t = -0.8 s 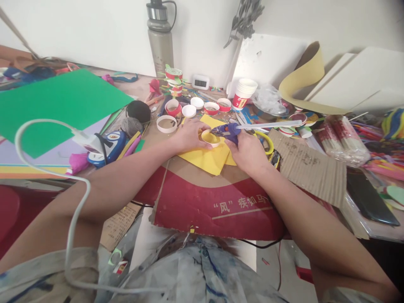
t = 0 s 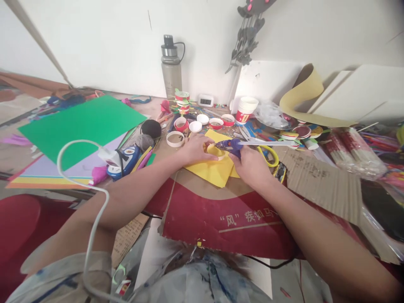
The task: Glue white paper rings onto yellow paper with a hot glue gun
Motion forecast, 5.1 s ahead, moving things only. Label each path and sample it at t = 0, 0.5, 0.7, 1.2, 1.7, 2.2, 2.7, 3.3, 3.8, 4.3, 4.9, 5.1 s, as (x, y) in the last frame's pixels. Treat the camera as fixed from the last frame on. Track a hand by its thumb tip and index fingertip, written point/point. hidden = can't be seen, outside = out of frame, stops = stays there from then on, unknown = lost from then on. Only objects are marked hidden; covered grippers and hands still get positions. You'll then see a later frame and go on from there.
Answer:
blue hot glue gun: (232, 146) (227, 148) (231, 147) (234, 146) (228, 146) (238, 144) (228, 146) (247, 141) (251, 139) (252, 139) (236, 147) (232, 147)
left hand: (218, 160)/(213, 147) (218, 160)/(213, 147) (219, 159)/(213, 147) (219, 159)/(215, 145) (218, 160)/(214, 146) (223, 161)/(213, 142) (221, 160)/(214, 148) (219, 160)/(216, 135) (218, 159)/(213, 134) (218, 162)/(213, 140) (216, 163)/(215, 147) (217, 163)/(215, 148)
right hand: (232, 154)/(235, 151) (229, 155)/(232, 156) (232, 154)/(235, 153) (234, 154)/(237, 151) (228, 155)/(232, 154) (237, 154)/(241, 151) (230, 154)/(233, 152) (242, 151)/(243, 142) (244, 150)/(245, 143) (245, 149)/(246, 141) (236, 156)/(239, 151) (232, 156)/(235, 153)

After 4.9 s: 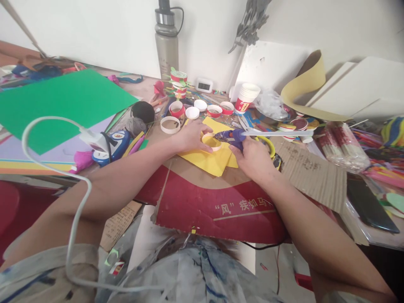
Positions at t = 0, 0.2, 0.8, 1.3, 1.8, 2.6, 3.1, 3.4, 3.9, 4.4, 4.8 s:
left hand: (212, 153)/(212, 136) (213, 153)/(212, 137) (216, 153)/(210, 136) (214, 153)/(211, 139) (215, 153)/(209, 138) (215, 150)/(218, 126) (217, 152)/(217, 127) (217, 152)/(216, 126) (212, 151)/(215, 123) (211, 149)/(212, 125) (211, 149)/(209, 131)
right hand: (233, 146)/(236, 141) (228, 146)/(232, 143) (231, 146)/(235, 143) (234, 146)/(239, 141) (225, 147)/(229, 145) (235, 146)/(238, 140) (226, 146)/(229, 144) (231, 146)/(236, 144) (228, 141)/(228, 135) stops

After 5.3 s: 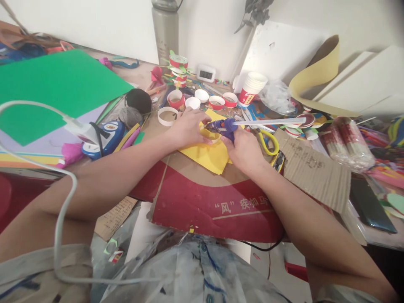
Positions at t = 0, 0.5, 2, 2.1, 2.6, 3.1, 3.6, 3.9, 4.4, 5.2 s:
blue hot glue gun: (225, 127) (224, 128) (232, 127) (232, 127) (236, 126) (232, 127) (225, 127) (229, 127) (226, 127) (234, 127)
right hand: (224, 137)/(226, 134) (223, 138)/(225, 136) (227, 137)/(232, 131) (228, 137)/(231, 132) (230, 135)/(236, 129) (228, 137)/(232, 132) (224, 137)/(229, 133) (227, 137)/(231, 133) (224, 138)/(229, 134) (230, 136)/(235, 131)

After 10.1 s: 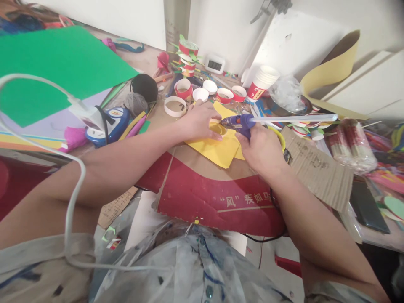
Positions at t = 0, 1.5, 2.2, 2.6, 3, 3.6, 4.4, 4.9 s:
blue hot glue gun: (241, 123) (245, 122) (240, 122) (242, 123) (234, 122) (245, 122) (236, 120) (233, 122)

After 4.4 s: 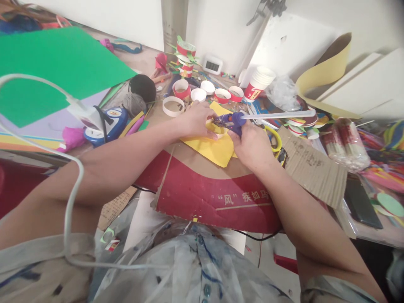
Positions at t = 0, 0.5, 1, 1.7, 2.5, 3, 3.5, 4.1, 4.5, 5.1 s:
blue hot glue gun: (233, 120) (231, 122) (240, 119) (230, 119) (232, 120) (241, 120) (242, 120) (237, 122) (232, 121) (240, 120)
left hand: (216, 138)/(214, 123) (218, 139)/(215, 122) (216, 138)/(215, 114) (218, 138)/(213, 121) (218, 136)/(213, 120) (221, 136)/(215, 111) (220, 136)/(215, 115) (221, 133)/(218, 120) (222, 134)/(216, 121) (217, 135)/(217, 116)

